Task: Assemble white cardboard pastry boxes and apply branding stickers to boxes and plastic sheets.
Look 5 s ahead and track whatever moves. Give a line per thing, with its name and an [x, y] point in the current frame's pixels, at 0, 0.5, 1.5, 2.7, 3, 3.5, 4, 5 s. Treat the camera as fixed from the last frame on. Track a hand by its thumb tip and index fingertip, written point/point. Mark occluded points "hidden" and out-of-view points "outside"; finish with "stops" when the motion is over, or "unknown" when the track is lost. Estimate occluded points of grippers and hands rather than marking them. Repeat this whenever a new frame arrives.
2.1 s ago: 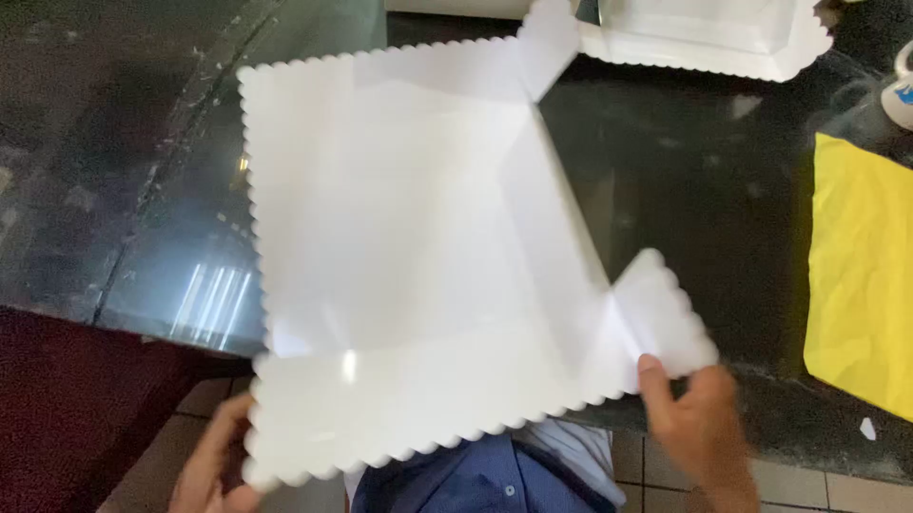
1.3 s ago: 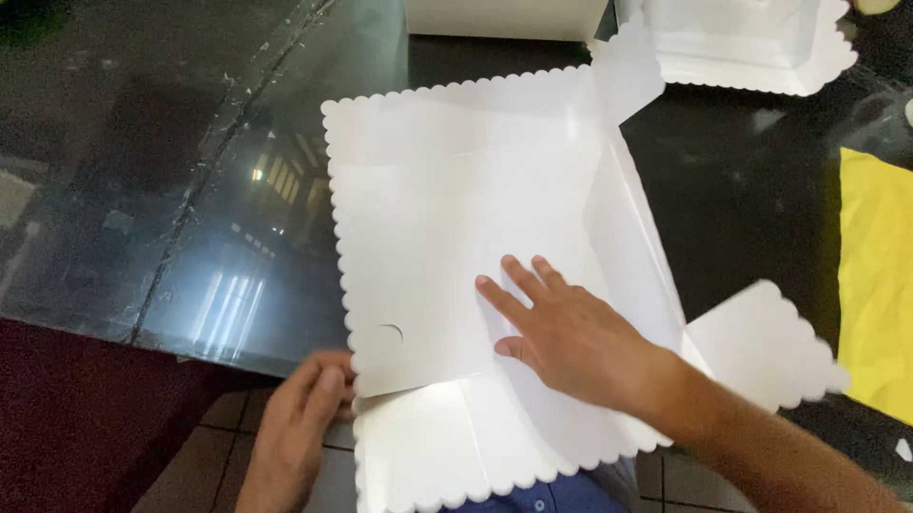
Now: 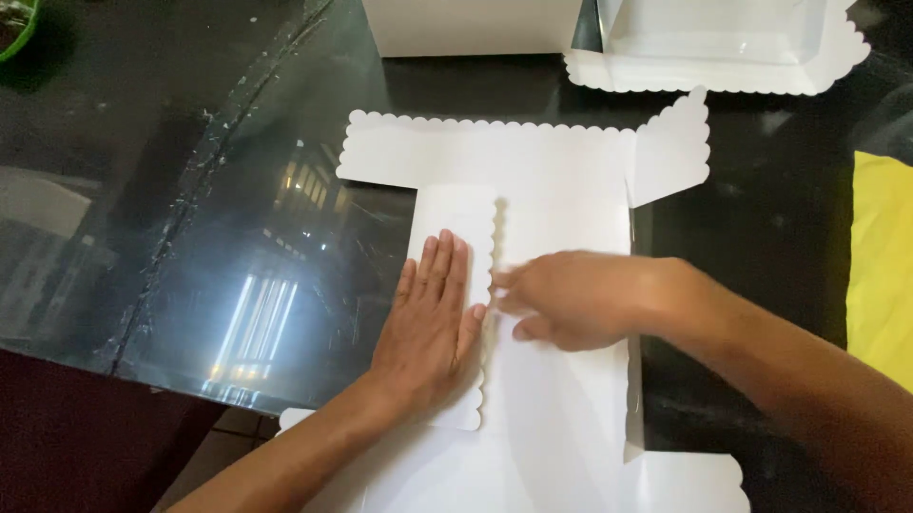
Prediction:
large white scalloped cardboard box: [521, 313] [522, 319] [534, 303] [550, 337] [557, 304] [548, 293] [538, 275] [520, 285]
left hand: [478, 306]/[456, 244] [479, 323]/[453, 263] [369, 123]/[333, 118] [482, 224]/[470, 162] [480, 179]/[459, 124] [360, 278]/[329, 216] [391, 468]/[383, 435] [476, 501]/[427, 434]
right hand: [506, 349]/[500, 310] [486, 245]/[426, 218] [497, 218]/[496, 143] [507, 281]/[514, 240] [528, 309]/[502, 254] outside/[507, 485] [454, 488]/[447, 412] [525, 502]/[526, 429]

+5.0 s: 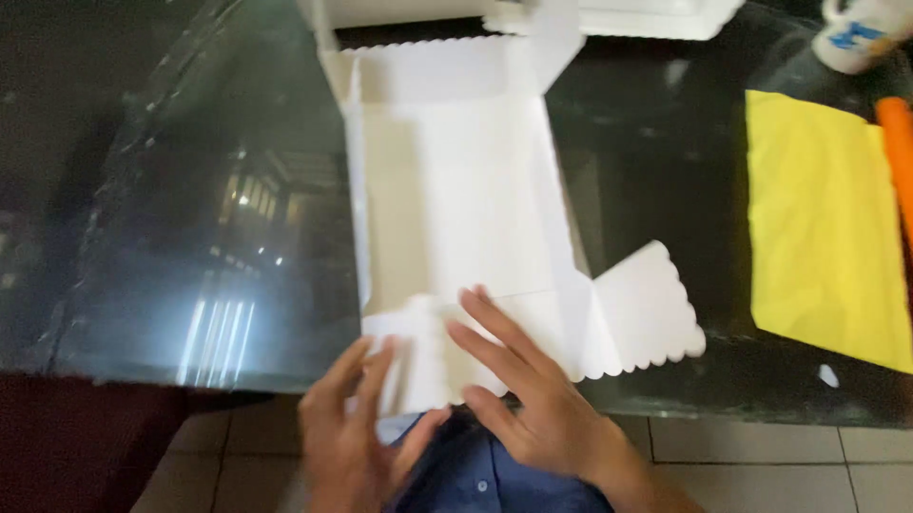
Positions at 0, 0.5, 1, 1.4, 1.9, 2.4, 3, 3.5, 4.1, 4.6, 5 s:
large white scalloped cardboard box: [459, 200] [475, 216] [477, 223] [478, 221] [469, 216] [492, 170] [481, 191] [494, 182] [486, 185] [483, 188] [469, 180]
left hand: [438, 418]/[381, 351] [360, 404]/[283, 363] [530, 487]/[505, 417] [610, 443]/[603, 364] [552, 409]/[547, 353] [595, 368]/[555, 378] [609, 414]/[609, 357] [572, 367]/[571, 352] [579, 380]/[574, 357] [575, 382]/[574, 349] [572, 385]/[579, 367]
right hand: [481, 401]/[475, 329] [670, 360]/[673, 333] [762, 427]/[712, 349] [573, 280]/[611, 282] [651, 295]/[634, 291] [614, 371]/[627, 376] [631, 367]/[642, 373] [648, 379]/[639, 360] [640, 394]/[635, 373] [638, 387]/[630, 367] [628, 394]/[629, 378]

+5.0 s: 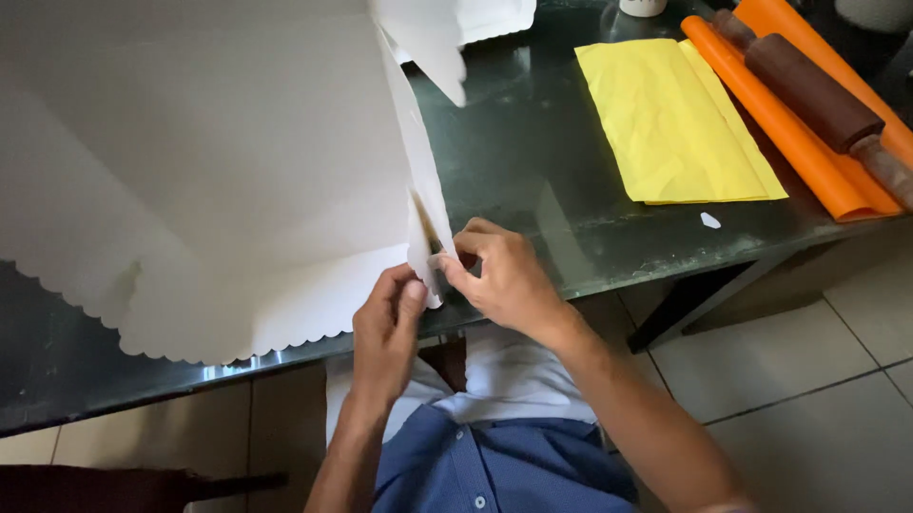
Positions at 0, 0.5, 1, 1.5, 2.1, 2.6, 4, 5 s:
large white scalloped cardboard box: [257, 143] [260, 136] [265, 138] [271, 129] [236, 144] [254, 137] [182, 127] [121, 191]
left hand: [418, 282]/[423, 270] [412, 279]/[412, 273] [406, 272]/[404, 266] [403, 273]/[402, 265] [405, 270]/[407, 262] [408, 264]/[412, 257] [400, 244]/[374, 194] [363, 147]/[355, 143]
right hand: [439, 258]/[448, 255] [428, 264]/[429, 259] [426, 261]/[436, 256] [423, 264]/[434, 260] [424, 265]/[438, 257] [426, 271]/[430, 265] [428, 93]/[430, 25] [388, 160]/[396, 103]

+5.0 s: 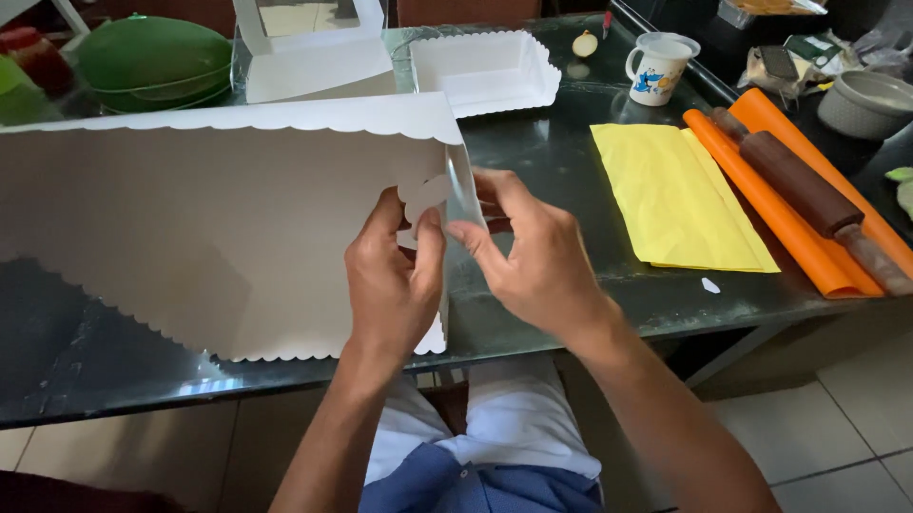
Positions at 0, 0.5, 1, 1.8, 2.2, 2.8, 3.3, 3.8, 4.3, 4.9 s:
large white scalloped cardboard box: [250, 228] [260, 213] [439, 128] [589, 236] [530, 225] [503, 208] [276, 293] [326, 227] [356, 224] [339, 222]
left hand: [430, 210]/[423, 207] [432, 217]/[449, 180] [348, 74]/[353, 46] [324, 171]/[381, 164] [345, 244]/[357, 240] [444, 264]/[457, 249] [533, 268]/[533, 214] [490, 249]/[493, 224] [474, 247]/[473, 239] [483, 253]/[482, 241]
right hand: [454, 222]/[465, 179] [443, 245]/[464, 155] [524, 204]/[527, 186] [563, 201]/[551, 177] [589, 203]/[566, 172] [569, 231]/[548, 180] [532, 258]/[539, 244] [531, 246]/[530, 229] [516, 247]/[516, 231] [515, 244]/[517, 224]

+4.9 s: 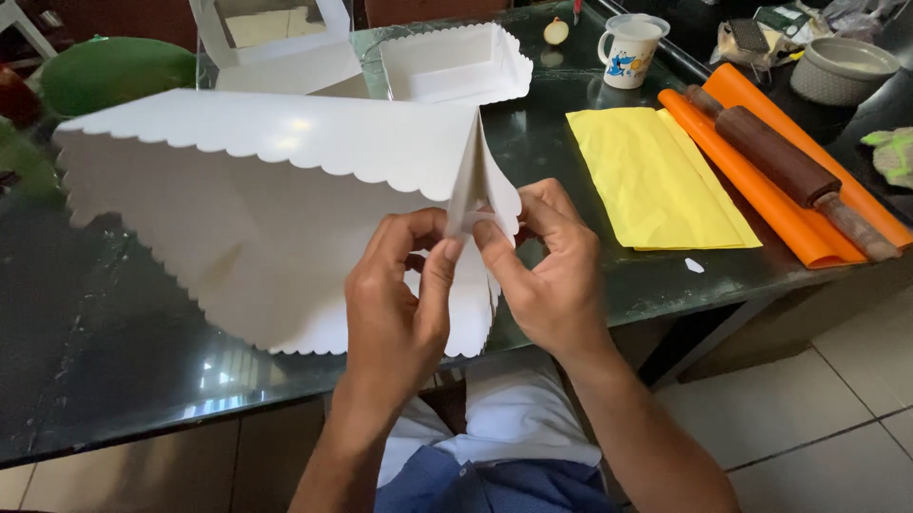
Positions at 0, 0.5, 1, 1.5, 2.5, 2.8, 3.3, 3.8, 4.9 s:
large white scalloped cardboard box: [300, 221] [274, 238] [269, 239] [227, 277] [382, 318] [405, 325] [371, 323] [331, 312] [310, 289]
left hand: [448, 239]/[446, 228] [442, 235]/[435, 217] [440, 219]/[443, 211] [453, 213]/[446, 182] [344, 259]/[354, 247] [301, 283]/[297, 219] [287, 246]/[299, 184] [323, 452]/[349, 425] [268, 440]/[224, 417]
right hand: [479, 227]/[480, 208] [463, 227]/[474, 219] [489, 223]/[496, 221] [470, 250]/[465, 202] [442, 209]/[431, 208] [457, 241]/[443, 212] [452, 234]/[457, 232] [395, 216]/[374, 173] [370, 407]/[355, 348]

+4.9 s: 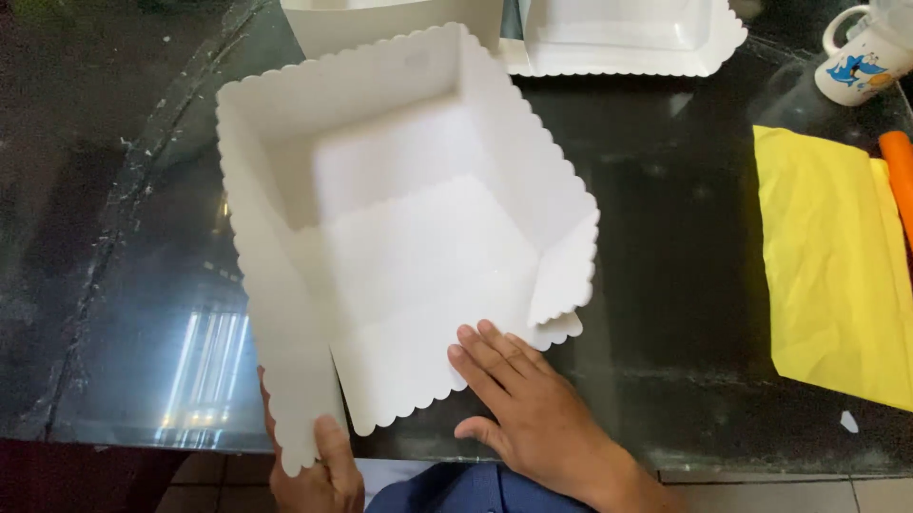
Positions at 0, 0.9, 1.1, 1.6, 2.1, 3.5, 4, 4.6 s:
large white scalloped cardboard box: [407, 235] [445, 239] [462, 233] [473, 230] [482, 226] [509, 227] [485, 226] [491, 228]
left hand: [324, 415]/[277, 371] [360, 415]/[295, 366] [368, 420]/[316, 360] [257, 244]/[316, 198] [379, 250]/[364, 199] [396, 447]/[385, 344] [348, 395]/[345, 347] [323, 355]/[319, 344]
right hand: [454, 434]/[451, 349] [629, 361]/[635, 314] [624, 377]/[633, 320] [704, 196]/[609, 172] [625, 219]/[580, 173] [553, 373]/[526, 347] [533, 438]/[511, 372] [531, 429]/[510, 373]

